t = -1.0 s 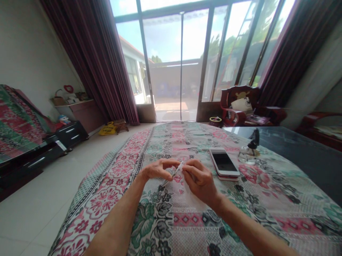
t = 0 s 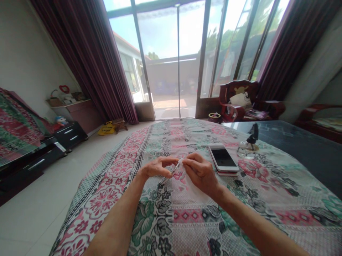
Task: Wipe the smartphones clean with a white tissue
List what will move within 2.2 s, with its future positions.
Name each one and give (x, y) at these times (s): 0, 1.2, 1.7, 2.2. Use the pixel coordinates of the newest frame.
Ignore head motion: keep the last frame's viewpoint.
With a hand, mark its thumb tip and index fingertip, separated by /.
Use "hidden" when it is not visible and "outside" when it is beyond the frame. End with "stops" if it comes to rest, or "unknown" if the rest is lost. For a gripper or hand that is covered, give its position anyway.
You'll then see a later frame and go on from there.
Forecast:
white tissue: (192, 188) (194, 186) (200, 187) (204, 199)
left hand: (172, 178)/(182, 163) (174, 177)/(183, 164) (181, 174)/(173, 174) (178, 171)/(169, 168)
right hand: (185, 166)/(179, 166) (188, 163)/(183, 162) (191, 162)/(188, 164) (189, 167)/(188, 172)

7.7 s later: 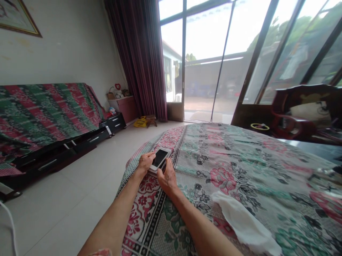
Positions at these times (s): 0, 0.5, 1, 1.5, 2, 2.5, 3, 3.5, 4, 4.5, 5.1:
white tissue: (246, 224) (246, 224) (246, 224) (246, 224) (246, 224) (239, 219) (254, 188) (243, 193) (242, 186) (241, 182) (238, 182)
left hand: (155, 155)/(157, 152) (155, 151)/(154, 149) (164, 159)/(159, 150) (164, 159)/(159, 150) (164, 159)/(157, 151) (214, 181)/(211, 173) (240, 174)/(249, 181) (250, 183)/(242, 184) (242, 181)/(237, 178) (232, 173)/(228, 165) (232, 177)/(227, 164)
right hand: (160, 170)/(163, 157) (159, 170)/(164, 156) (195, 164)/(193, 147) (247, 188)/(239, 178) (247, 188)/(237, 179) (244, 217)/(240, 215) (260, 182)/(247, 179) (258, 181)/(251, 179) (262, 180)/(253, 177) (267, 178)/(258, 172) (256, 183)/(252, 172)

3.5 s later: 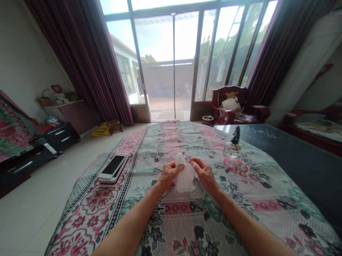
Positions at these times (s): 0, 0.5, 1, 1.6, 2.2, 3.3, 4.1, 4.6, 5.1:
white tissue: (184, 175) (184, 170) (184, 167) (183, 168) (182, 165) (181, 159) (175, 164) stops
clear spray bottle with black trigger: (233, 146) (233, 146) (233, 146) (233, 146) (233, 146) (233, 146) (233, 147) (221, 152) (212, 161)
left hand: (185, 166)/(184, 168) (181, 166)/(181, 164) (176, 162)/(176, 156) (176, 165)/(175, 155) (173, 163)/(172, 153) (167, 151)/(173, 153) (171, 158)/(172, 155) stops
right hand: (192, 163)/(190, 162) (194, 161)/(191, 160) (197, 159)/(195, 155) (193, 164)/(192, 157) (195, 162)/(193, 152) (192, 161)/(189, 159) (229, 145)/(243, 137) (219, 142)/(219, 146) (207, 151)/(206, 144)

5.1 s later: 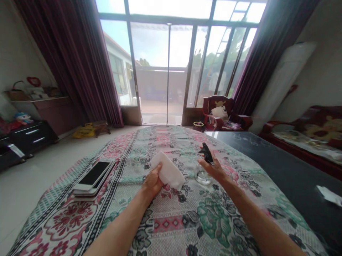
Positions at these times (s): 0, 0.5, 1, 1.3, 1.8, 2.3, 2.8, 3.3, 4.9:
clear spray bottle with black trigger: (204, 169) (196, 199) (195, 197) (198, 198) (193, 200) (192, 207) (202, 190) (207, 196) (214, 166)
left hand: (162, 164)/(164, 161) (159, 161)/(161, 160) (160, 161)/(161, 161) (164, 164)/(166, 163) (155, 162)/(159, 159) (156, 162)/(161, 161) (158, 163)/(162, 160) (154, 159)/(159, 157) (160, 162)/(166, 160)
right hand: (200, 159)/(199, 150) (184, 182)/(179, 178) (183, 181)/(180, 179) (183, 179)/(179, 178) (180, 180)/(175, 180) (177, 187)/(173, 187) (189, 174)/(184, 172) (190, 180)/(186, 179) (207, 154)/(207, 153)

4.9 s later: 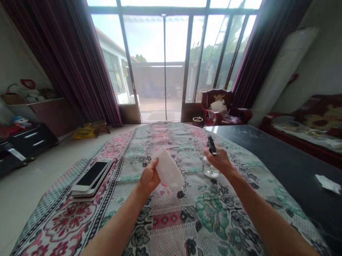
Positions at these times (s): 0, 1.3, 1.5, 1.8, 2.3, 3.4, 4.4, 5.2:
small white smartphone: (91, 175) (91, 175) (91, 175) (91, 175) (91, 175) (93, 173) (142, 181) (165, 180)
white tissue: (168, 170) (167, 172) (169, 172) (173, 177) (184, 171) (188, 171) stops
clear spray bottle with black trigger: (212, 161) (216, 153) stops
left hand: (158, 159)/(164, 157) (158, 160)/(163, 158) (158, 159)/(163, 158) (166, 162)/(171, 162) (168, 166)/(169, 168) (99, 178)/(87, 170) (142, 190)/(139, 174) (174, 195)/(162, 170)
right hand: (205, 149)/(205, 148) (211, 157)/(217, 150) (221, 164)/(231, 169) (186, 169)/(183, 171) (190, 167)/(188, 169) (117, 169)/(112, 161) (157, 179)/(151, 170) (195, 165)/(194, 170)

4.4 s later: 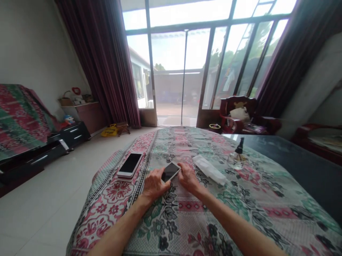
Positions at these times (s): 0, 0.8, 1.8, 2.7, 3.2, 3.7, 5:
small white smartphone: (169, 173) (189, 175) (190, 177) (187, 177) (187, 174) (187, 177) (188, 174)
white tissue: (209, 170) (208, 170) (195, 169) (195, 182) (188, 173) (189, 167) (192, 171)
left hand: (168, 180)/(166, 168) (196, 189)/(185, 167) (195, 191)/(185, 166) (192, 190)/(185, 180) (189, 189)/(184, 183) stops
right hand: (181, 173)/(176, 165) (216, 167)/(214, 172) (200, 176)/(199, 175) (189, 170)/(186, 166) (188, 178)/(184, 179) (187, 171)/(183, 170) (190, 169)/(191, 171)

